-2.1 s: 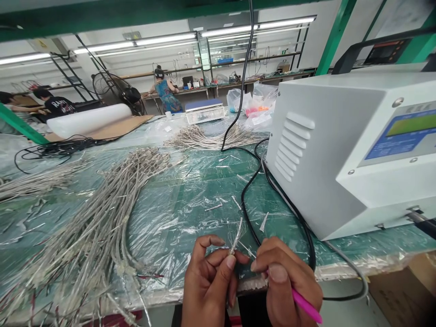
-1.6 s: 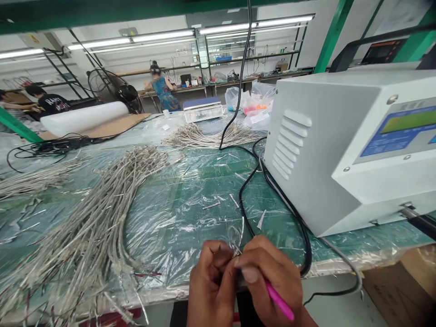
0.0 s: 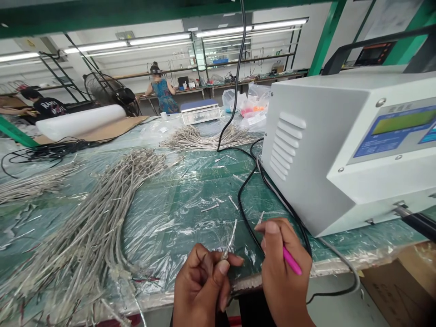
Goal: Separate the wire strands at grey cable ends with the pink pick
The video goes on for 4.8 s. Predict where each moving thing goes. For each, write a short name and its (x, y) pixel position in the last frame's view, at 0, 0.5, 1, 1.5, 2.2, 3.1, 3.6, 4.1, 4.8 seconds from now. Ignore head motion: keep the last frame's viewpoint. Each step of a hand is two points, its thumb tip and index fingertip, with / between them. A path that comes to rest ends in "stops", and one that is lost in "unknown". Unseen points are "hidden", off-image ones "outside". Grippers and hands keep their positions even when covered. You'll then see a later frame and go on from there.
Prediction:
pink pick: (289, 258) (289, 289) (296, 298) (288, 296) (270, 262) (249, 263) (249, 266) (264, 272) (250, 285)
grey cable with stripped ends: (225, 257) (223, 256) (220, 254) (222, 256) (213, 256) (213, 257) (217, 262) (225, 257) (217, 262)
left hand: (228, 258)/(210, 277) (225, 255)/(229, 240) (223, 255)/(229, 237) (224, 257)/(227, 236) (214, 250)/(205, 220) (211, 248)/(216, 227) (216, 250)/(218, 225) (232, 260)/(233, 244) (208, 270)/(220, 263)
right hand: (270, 228)/(258, 237) (260, 253)/(249, 261) (271, 262)/(256, 268) (256, 263)/(246, 270) (249, 235)/(238, 225) (228, 247)/(217, 244) (221, 258)/(213, 268) (233, 251)/(236, 274) (228, 273)/(223, 274)

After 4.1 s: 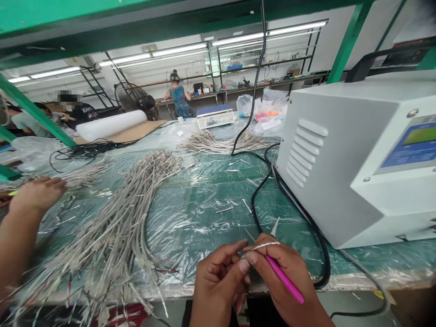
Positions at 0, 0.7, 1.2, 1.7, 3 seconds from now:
pink pick: (281, 274) (265, 285) (260, 281) (256, 278) (254, 263)
grey cable with stripped ends: (241, 255) (233, 260) (225, 251) (217, 243) (226, 236)
left hand: (248, 259)/(249, 244) (226, 265)/(236, 261) unknown
right hand: (249, 251)/(252, 273) (244, 271)/(238, 272) unknown

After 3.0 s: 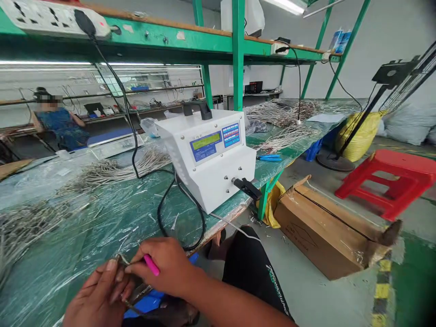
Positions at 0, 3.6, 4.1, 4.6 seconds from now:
pink pick: (150, 263) hidden hidden (162, 270)

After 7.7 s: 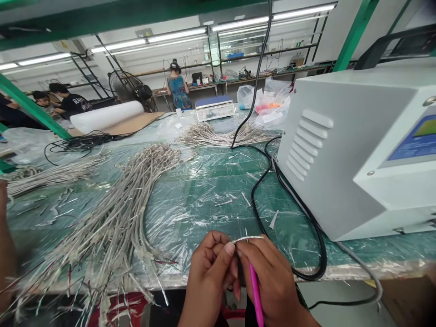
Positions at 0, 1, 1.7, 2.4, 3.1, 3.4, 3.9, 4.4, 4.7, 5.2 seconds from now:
pink pick: (255, 289) (289, 282) (288, 285) (291, 281) (304, 298) (309, 302) (311, 301) stops
grey cable with stripped ends: (234, 243) (243, 257) (245, 252) (245, 254) (242, 245) stops
left hand: (233, 241)/(232, 251) (248, 259)/(238, 261) (248, 255)/(244, 264) (245, 253)/(244, 264) (240, 246)/(244, 256) (241, 248)/(244, 255) (242, 247)/(243, 253) (243, 249)/(244, 255) (244, 249)/(243, 254) (244, 249)/(246, 254)
right hand: (245, 255)/(235, 251) (257, 243)/(251, 258) (252, 251)/(248, 263) (253, 248)/(253, 249) (271, 263)/(264, 264) (277, 267)/(267, 266) (279, 263)/(267, 266) (282, 262)/(270, 267) stops

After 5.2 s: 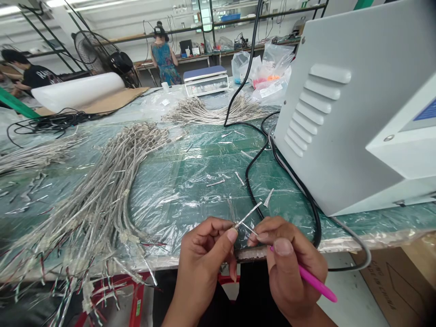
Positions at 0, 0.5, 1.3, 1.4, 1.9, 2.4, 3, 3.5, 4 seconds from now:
pink pick: (307, 276) (309, 272) (309, 278) (309, 282) (304, 278) (291, 266) (284, 274) (289, 244) (292, 240)
grey cable with stripped ends: (236, 227) (236, 227) (237, 229) (237, 228) (243, 234) (248, 230) (249, 234) (253, 239) (247, 251)
left hand: (235, 229)/(238, 233) (235, 229)/(239, 236) (236, 230)/(236, 244) (237, 231)/(236, 243) (246, 233)/(247, 249) (247, 231)/(249, 238) (249, 236)/(251, 242) (251, 242)/(254, 242) (248, 249)/(254, 247)
right hand: (276, 239)/(261, 247) (280, 236)/(261, 244) (280, 239)/(258, 247) (278, 241)/(258, 247) (271, 243)/(253, 247) (264, 231)/(257, 223) (262, 236)/(258, 239) (263, 234)/(268, 251) (255, 246)/(266, 261)

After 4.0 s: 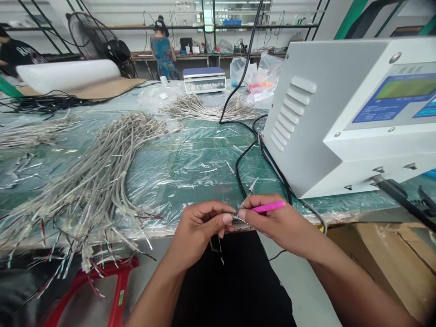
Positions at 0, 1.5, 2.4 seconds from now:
pink pick: (266, 207) (263, 217) (274, 193)
right hand: (238, 212)/(246, 225) (246, 199)/(245, 206) (259, 184)/(257, 180)

